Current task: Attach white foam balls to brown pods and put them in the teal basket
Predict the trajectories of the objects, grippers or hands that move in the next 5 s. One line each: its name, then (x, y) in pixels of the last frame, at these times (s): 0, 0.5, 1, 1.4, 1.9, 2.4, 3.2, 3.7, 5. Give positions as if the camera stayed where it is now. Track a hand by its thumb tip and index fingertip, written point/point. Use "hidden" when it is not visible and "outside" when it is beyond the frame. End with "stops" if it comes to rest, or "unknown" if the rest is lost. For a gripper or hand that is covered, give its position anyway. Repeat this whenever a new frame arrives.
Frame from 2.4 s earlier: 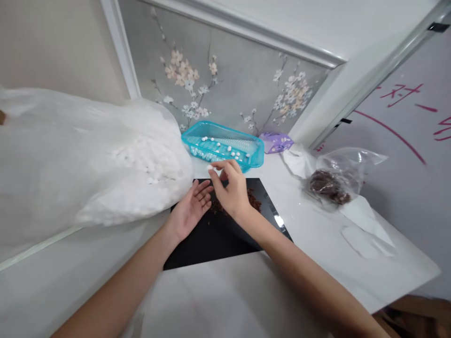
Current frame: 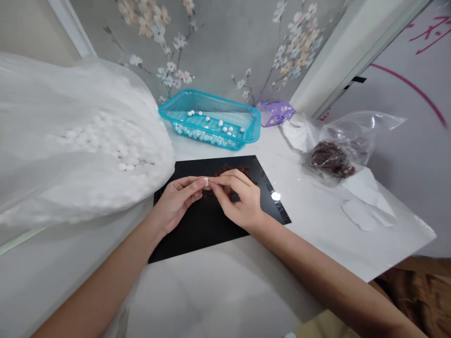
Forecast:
white foam ball: (206, 180) (206, 181) (207, 180) (206, 181) (237, 128) hidden hidden hidden hidden
white foam ball: hidden hidden hidden hidden hidden hidden (204, 174) (200, 170) (213, 184)
small brown pod: (209, 180) (208, 182) (209, 182) (207, 179) (237, 126) hidden hidden hidden hidden
left hand: (205, 181)/(207, 181) (205, 181)/(207, 181) (206, 181)/(208, 181) (203, 179)/(208, 181) (199, 178)/(208, 176) (195, 178)/(200, 176) (201, 177)/(205, 173) (201, 174)/(203, 170) (213, 189)/(213, 181)
right hand: (215, 187)/(208, 185) (213, 187)/(209, 190) (213, 189)/(210, 188) (211, 186)/(208, 180) (237, 129)/(237, 130) (138, 159)/(135, 160) (209, 178)/(205, 172) (218, 197)/(215, 201) (217, 185)/(223, 186)

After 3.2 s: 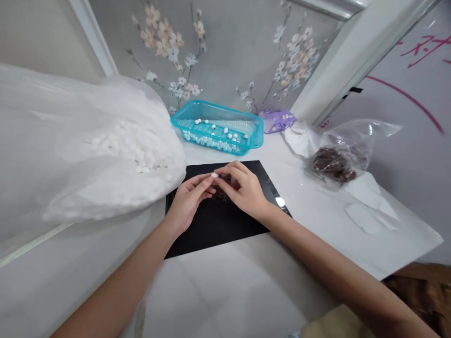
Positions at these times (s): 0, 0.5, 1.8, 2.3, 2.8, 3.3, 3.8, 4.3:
white foam ball: (214, 176) (210, 172) (222, 185) (223, 187) (224, 192) (219, 184) (221, 188) (232, 147)
small brown pod: hidden hidden (226, 184) (226, 187) (226, 193) (221, 180) (223, 185) (234, 143)
left hand: (211, 178)/(215, 175) (211, 176)/(212, 172) (222, 190)/(221, 182) (223, 192)/(222, 185) (223, 191)/(223, 188) (219, 180)/(220, 188) (221, 183)/(221, 195) (214, 176)/(224, 181)
right hand: (218, 179)/(214, 174) (226, 198)/(223, 202) (226, 185)/(231, 187) (227, 187)/(234, 190) (237, 173)/(236, 189) (224, 186)/(219, 180) (223, 195)/(223, 191) (233, 149)/(230, 147)

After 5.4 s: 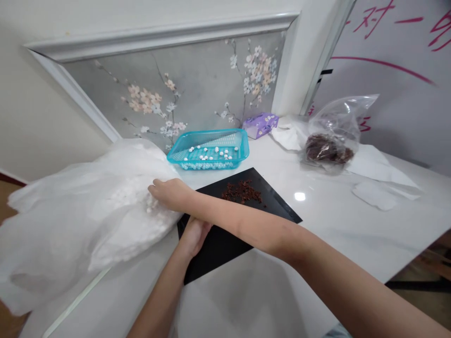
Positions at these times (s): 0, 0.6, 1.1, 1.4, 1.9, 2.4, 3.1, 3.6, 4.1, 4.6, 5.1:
white foam ball: hidden hidden (207, 197) (205, 195) (205, 195) (216, 202) (220, 204) stops
left hand: (215, 207)/(213, 203) (205, 200)/(208, 201) (207, 199)/(207, 194) (204, 198)/(205, 194) (203, 198)/(205, 194) (214, 200)/(218, 203) (218, 203)/(220, 206) (216, 202)/(218, 204) (219, 206)/(219, 210) (219, 207)/(219, 211) (218, 206)/(219, 204)
right hand: (162, 194)/(158, 197) (162, 179)/(158, 177) (215, 201)/(211, 199) (227, 212)/(222, 212) (226, 213)/(222, 216) (223, 198)/(221, 197) (223, 201)/(221, 202) (222, 211)/(220, 202) (222, 213)/(225, 207) (221, 217)/(226, 211) (222, 211)/(224, 203)

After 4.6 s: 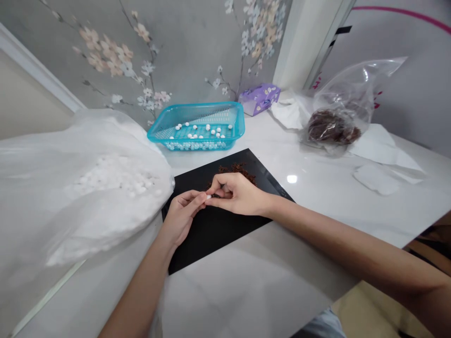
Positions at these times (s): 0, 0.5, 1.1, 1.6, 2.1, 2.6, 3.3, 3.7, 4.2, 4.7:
white foam ball: (208, 196) (207, 193) (207, 195) (206, 191) (204, 190) (203, 189) (203, 194) stops
left hand: (205, 195)/(206, 198) (204, 194)/(205, 191) (206, 196)/(205, 193) (202, 192)/(205, 186) (204, 191)/(205, 185) (207, 195)/(204, 185) (206, 197)/(206, 190) (207, 202)/(210, 193) (209, 195)/(207, 189) (209, 198)/(206, 194)
right hand: (207, 207)/(213, 199) (208, 200)/(210, 191) (209, 200)/(214, 197) (209, 197)/(208, 186) (211, 195)/(208, 192) (210, 191)/(211, 194) (207, 193)/(210, 198) (211, 201)/(219, 201) (211, 190)/(213, 195) (210, 193)/(214, 197)

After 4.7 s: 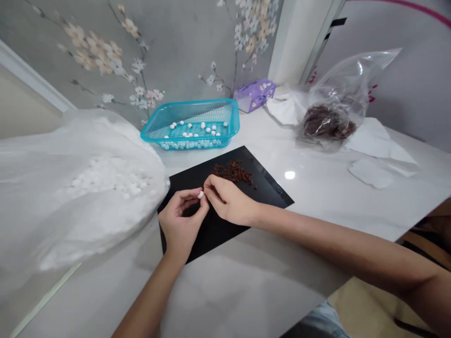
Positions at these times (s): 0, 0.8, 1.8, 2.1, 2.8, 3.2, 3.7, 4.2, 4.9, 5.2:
white foam ball: (201, 194) (197, 190) (200, 191) (201, 193) (192, 190) (196, 192) (197, 193) (201, 197) (204, 198) (205, 199)
left hand: (204, 198)/(201, 194) (197, 191)/(188, 193) (199, 193)/(187, 200) (203, 195)/(186, 206) (192, 192)/(177, 204) (197, 194)/(181, 204) (198, 195)/(181, 205) (205, 200)/(197, 199) (208, 200)/(206, 198) (209, 203)/(208, 201)
right hand: (204, 193)/(209, 196) (212, 182)/(214, 185) (205, 193)/(206, 195) (206, 196)/(205, 197) (212, 188)/(212, 188) (205, 197)/(203, 196) (205, 195)/(204, 197) (204, 201)/(205, 196) (210, 202)/(211, 199) (208, 206)/(212, 201)

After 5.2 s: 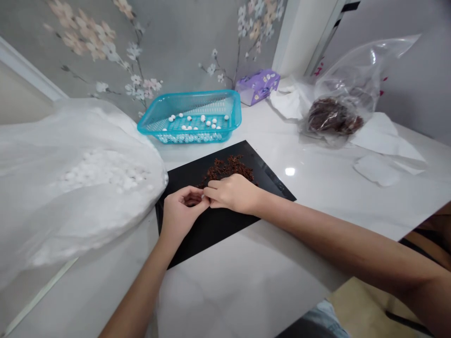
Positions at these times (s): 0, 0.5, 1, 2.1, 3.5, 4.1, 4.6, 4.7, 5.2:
white foam ball: (204, 195) (203, 193) (202, 194) (189, 187) (205, 191) (202, 188) stops
left hand: (208, 199)/(207, 197) (202, 191)/(201, 189) (202, 193)/(201, 191) (194, 191)/(194, 185) (210, 192)/(207, 193) (202, 188)/(200, 183) stops
right hand: (206, 202)/(210, 197) (211, 190)/(204, 188) (209, 192)/(202, 193) (212, 193)/(214, 194) (208, 186)/(216, 195) (210, 182)/(207, 182) (208, 188)/(203, 188) stops

